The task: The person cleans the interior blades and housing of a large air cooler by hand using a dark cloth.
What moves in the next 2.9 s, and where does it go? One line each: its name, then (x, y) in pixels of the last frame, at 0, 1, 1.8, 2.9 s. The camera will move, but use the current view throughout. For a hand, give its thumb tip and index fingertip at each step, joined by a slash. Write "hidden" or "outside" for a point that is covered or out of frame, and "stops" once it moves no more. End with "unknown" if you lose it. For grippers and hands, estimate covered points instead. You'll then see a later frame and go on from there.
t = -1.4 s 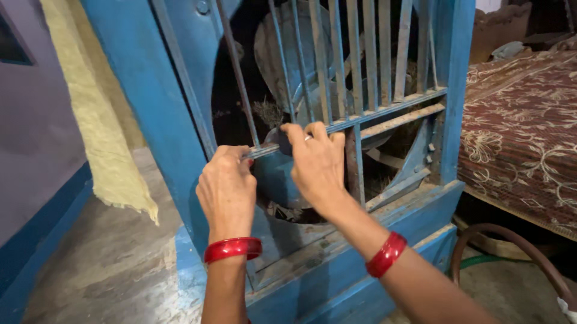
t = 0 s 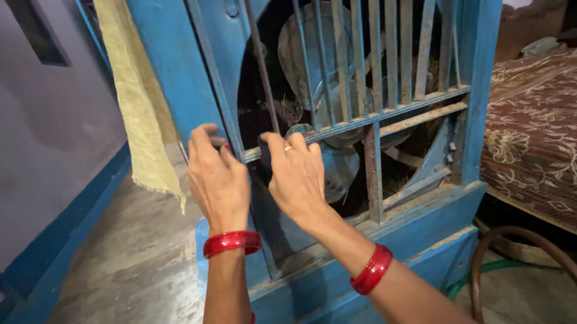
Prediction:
dark cloth: (266, 155) (269, 152) (248, 159) (264, 160)
left hand: (223, 148)/(212, 129) (218, 143)/(206, 127) (220, 137)/(205, 124) (233, 135)/(210, 122)
right hand: (279, 164)/(264, 136) (283, 159)/(267, 136) (265, 165)/(249, 139) (282, 185)/(264, 158)

